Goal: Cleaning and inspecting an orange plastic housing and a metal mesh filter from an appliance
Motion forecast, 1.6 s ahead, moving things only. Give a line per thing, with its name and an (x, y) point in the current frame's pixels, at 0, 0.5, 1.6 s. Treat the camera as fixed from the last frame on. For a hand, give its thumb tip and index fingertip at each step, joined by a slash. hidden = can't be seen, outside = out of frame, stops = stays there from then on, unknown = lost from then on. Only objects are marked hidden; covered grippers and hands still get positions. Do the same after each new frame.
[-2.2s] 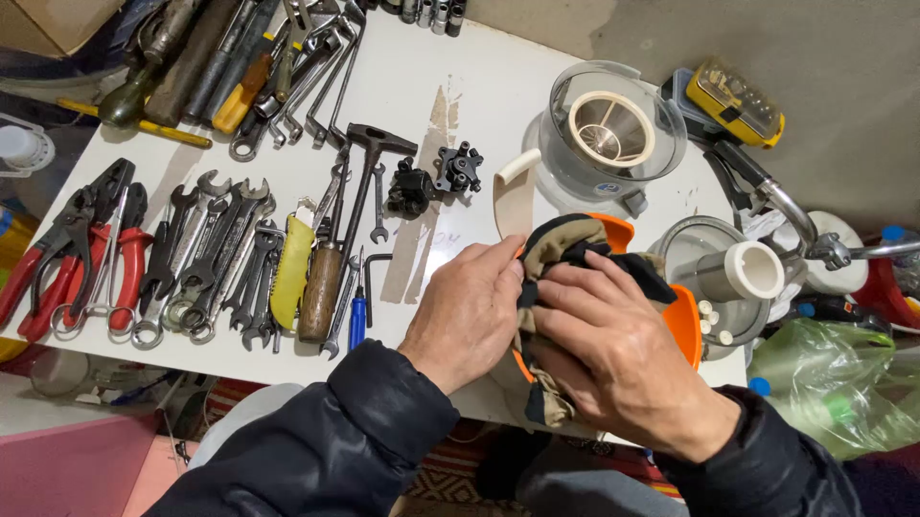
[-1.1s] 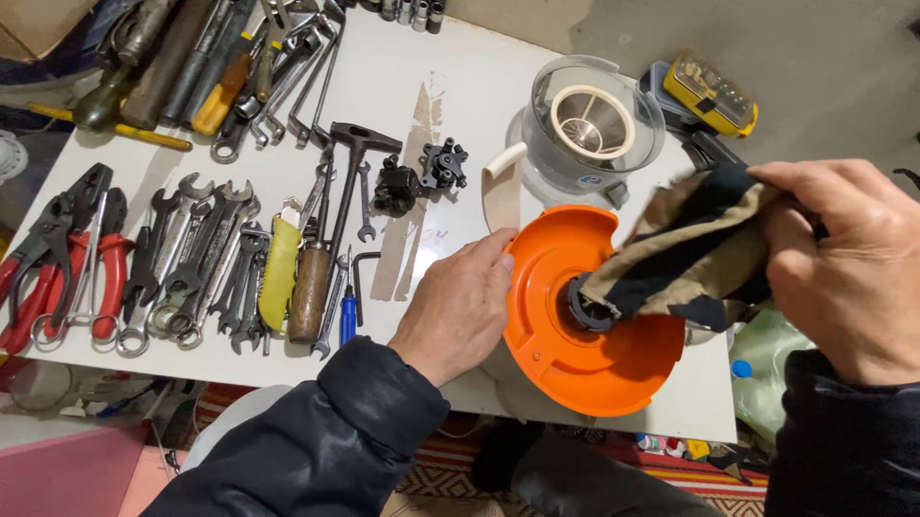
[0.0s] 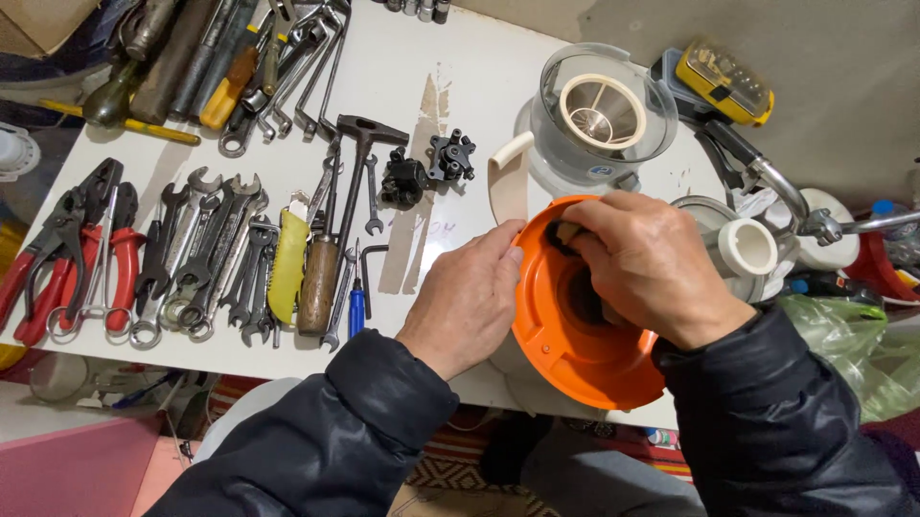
black and tan cloth: (582, 251) (606, 260) (705, 192)
right hand: (582, 237)/(568, 227) (605, 244)/(580, 227) (742, 131)/(777, 106)

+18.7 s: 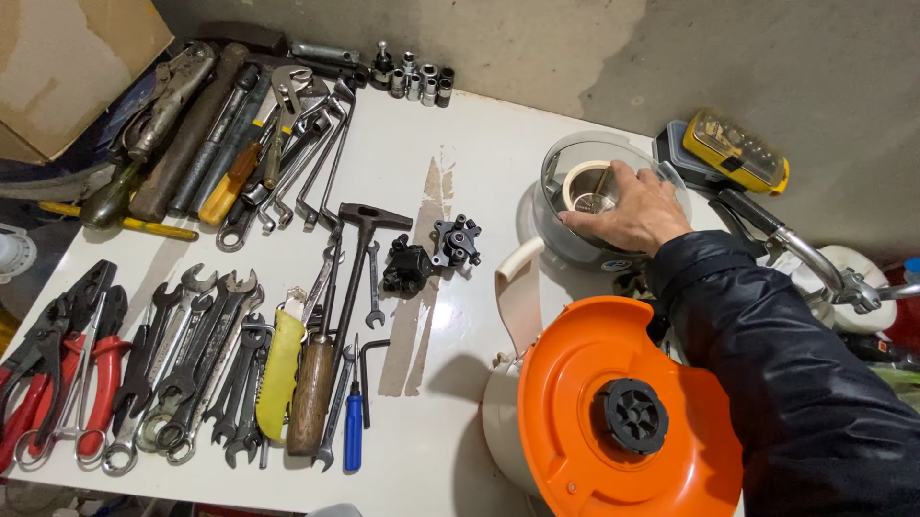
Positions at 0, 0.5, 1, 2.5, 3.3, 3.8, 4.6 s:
metal mesh filter with cream rim: (597, 194) (650, 161) (884, 432) outside outside outside (756, 503)
right hand: (559, 216)/(616, 164) (655, 157)/(680, 118) outside/(815, 321) outside/(775, 424) outside/(789, 421) outside/(773, 424) (868, 487)/(751, 432)

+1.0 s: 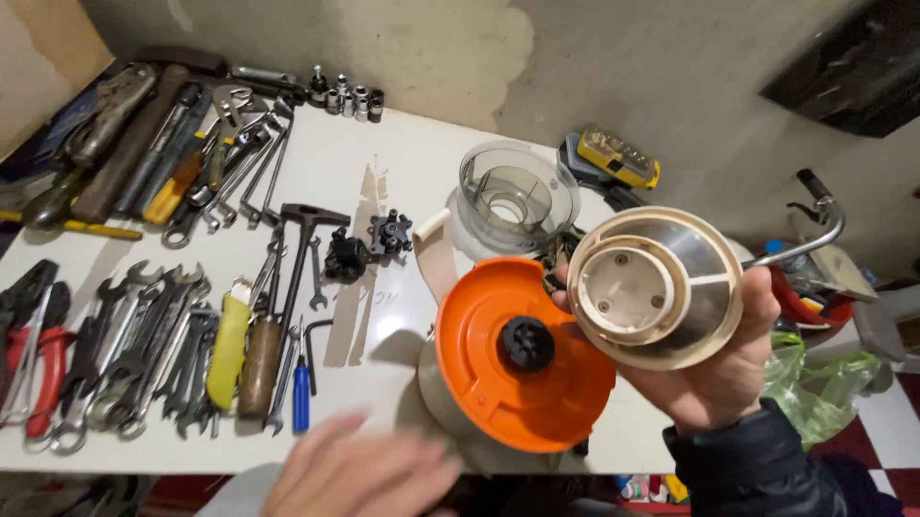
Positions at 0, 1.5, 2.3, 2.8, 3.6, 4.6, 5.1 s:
metal mesh filter with cream rim: (654, 287) (632, 367) (630, 369) (627, 373) (612, 375) (603, 377) (604, 372)
right hand: (759, 275)/(621, 230) (731, 355)/(615, 313) (728, 356)/(627, 313) (721, 355)/(623, 321) (685, 356)/(611, 332) (673, 353)/(598, 328) (680, 352)/(603, 324)

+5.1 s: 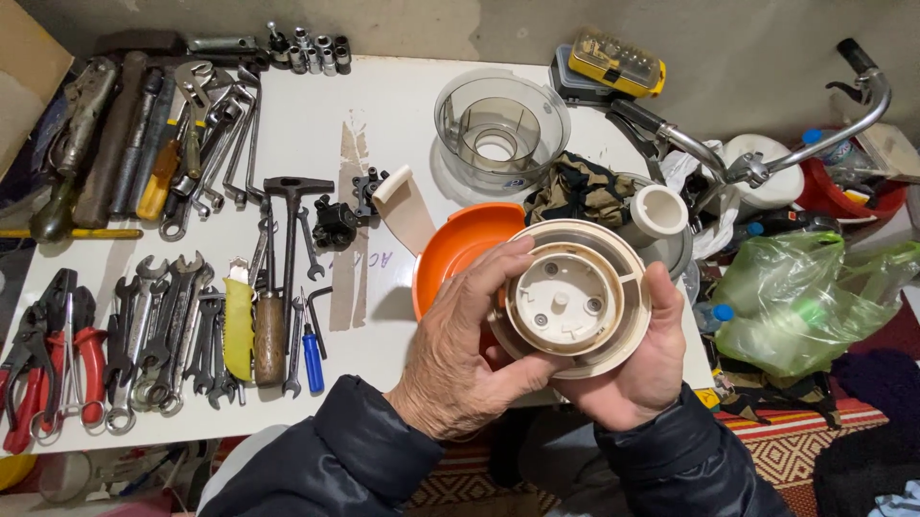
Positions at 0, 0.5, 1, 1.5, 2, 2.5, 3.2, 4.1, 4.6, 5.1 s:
metal mesh filter with cream rim: (568, 299) (592, 278) (557, 287) (545, 282) (545, 282) (550, 282) (555, 281) stops
left hand: (554, 370)/(526, 258) (552, 329)/(531, 247) (482, 267)/(514, 232) (479, 290)/(498, 253) (471, 271)/(501, 257) (473, 265)/(504, 256) (476, 263)/(509, 255) (479, 268)/(510, 250) (473, 263)/(503, 252) (478, 269)/(510, 247)
right hand: (654, 267)/(569, 248) (646, 333)/(598, 245) (503, 403)/(628, 243) (504, 390)/(556, 277) (506, 394)/(540, 301) (516, 398)/(537, 280) (518, 396)/(539, 290) (518, 394)/(541, 288) (503, 403)/(527, 277) (496, 399)/(526, 268)

